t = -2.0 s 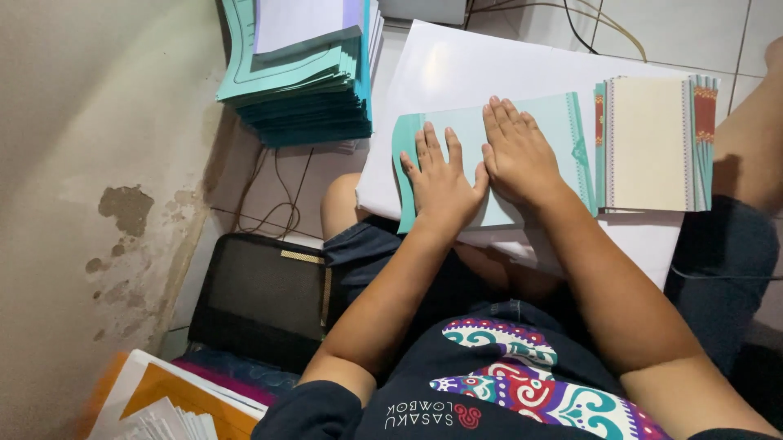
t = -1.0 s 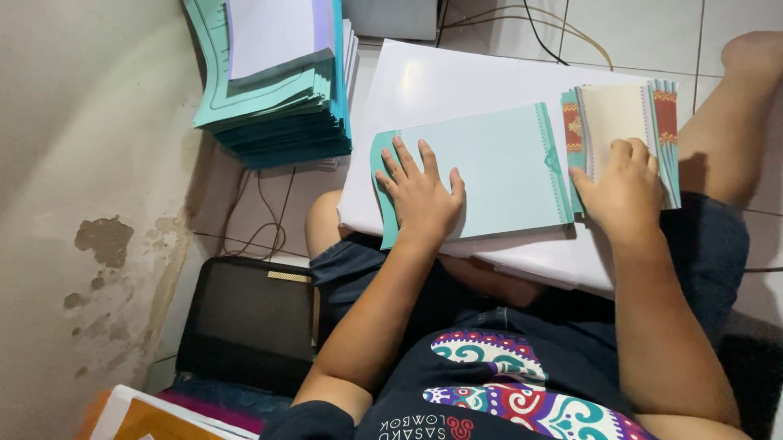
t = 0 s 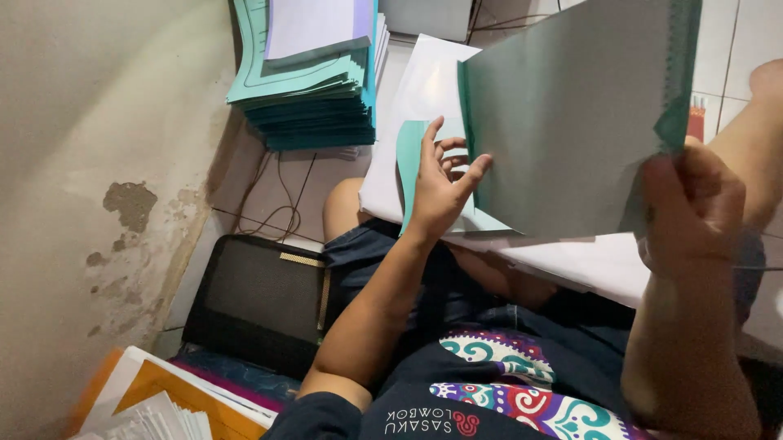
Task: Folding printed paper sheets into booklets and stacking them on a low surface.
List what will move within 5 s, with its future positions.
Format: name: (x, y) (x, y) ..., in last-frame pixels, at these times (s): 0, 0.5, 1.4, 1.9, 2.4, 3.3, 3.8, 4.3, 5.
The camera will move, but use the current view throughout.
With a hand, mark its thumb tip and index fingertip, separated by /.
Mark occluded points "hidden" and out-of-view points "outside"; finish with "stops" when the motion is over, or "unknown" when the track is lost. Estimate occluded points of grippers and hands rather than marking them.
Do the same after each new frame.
teal and cream printed folding card: (569, 128) (502, 158) (501, 166) (494, 170) stops
teal and cream printed folding card: hidden (652, 153) (652, 153) (652, 153) (652, 153) (652, 153) (652, 153) (646, 148) (658, 125)
left hand: (486, 164)/(442, 120) (429, 170)/(417, 164) (434, 182)/(416, 176) (476, 183)/(462, 154) (478, 177)/(455, 143) (450, 151)/(415, 130) (449, 154)/(425, 127) (503, 175)/(480, 136) (498, 176)/(476, 138)
right hand: (664, 159)/(641, 161) (580, 179)/(594, 189) (578, 184)/(600, 169) (496, 189)/(504, 148) (484, 163)/(489, 126) (498, 178)/(546, 139) (502, 167)/(512, 130) (587, 167)/(585, 159) (684, 155)/(681, 154)

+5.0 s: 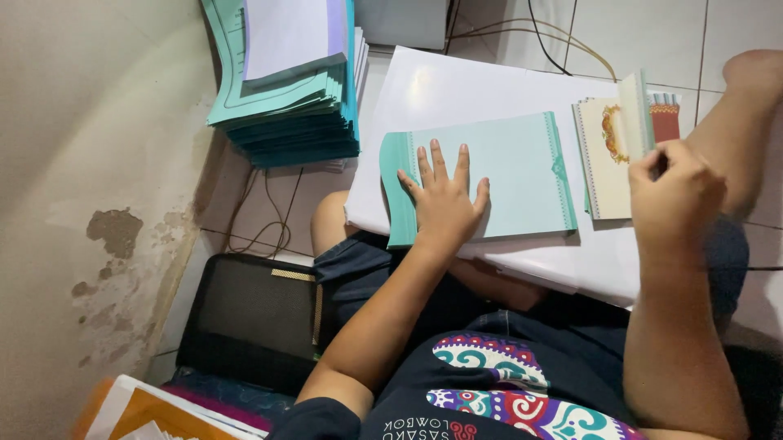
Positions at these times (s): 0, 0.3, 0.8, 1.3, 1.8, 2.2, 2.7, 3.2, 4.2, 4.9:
teal and cream printed folding card: (636, 128) (524, 170) (487, 168) (509, 148) (498, 170) stops
left hand: (486, 183)/(463, 147) (456, 177)/(488, 181) (455, 173)/(465, 155) (445, 173)/(403, 130) (434, 191)/(406, 151) (434, 193)/(401, 155) (435, 194)/(400, 153) (438, 191)/(381, 136) (466, 169)/(436, 142) (471, 169)/(446, 137)
right hand: (664, 156)/(661, 155) (588, 177)/(582, 169) (512, 180)/(489, 164) (574, 168)/(574, 159) (560, 182)/(565, 171) (560, 187)/(564, 174) (561, 189)/(563, 183) (473, 192)/(480, 153) (483, 206)/(487, 166) (481, 174)/(487, 137)

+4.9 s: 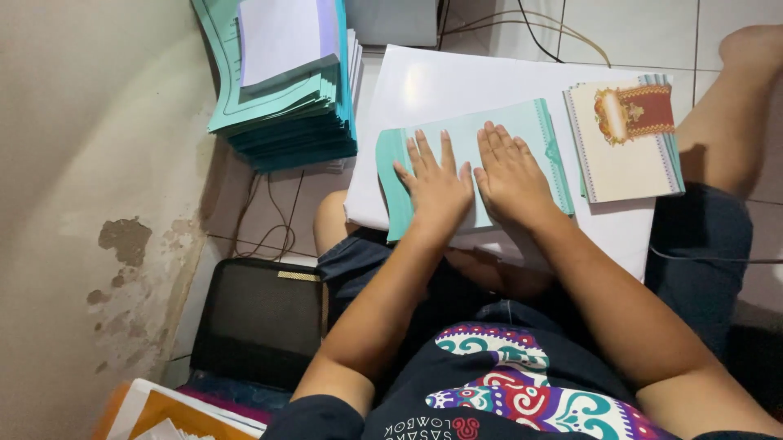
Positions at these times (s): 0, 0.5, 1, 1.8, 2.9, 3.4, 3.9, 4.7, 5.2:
teal and cream printed folding card: (621, 141) (625, 136) (640, 117) (462, 162) (477, 169) stops
left hand: (468, 166)/(441, 135) (568, 394)/(531, 374) (580, 320)/(554, 318) (460, 190)/(467, 159) (420, 188)/(400, 183) (422, 191)/(377, 139) (460, 183)/(431, 151) (438, 175)/(393, 150) (453, 144)/(453, 131)
right hand: (477, 170)/(482, 133) (573, 164)/(611, 140) (653, 128)/(652, 126) (461, 209)/(490, 155) (544, 179)/(559, 173) (479, 188)/(481, 152) (472, 168)/(476, 132) (496, 197)/(542, 143) (485, 238)/(474, 201)

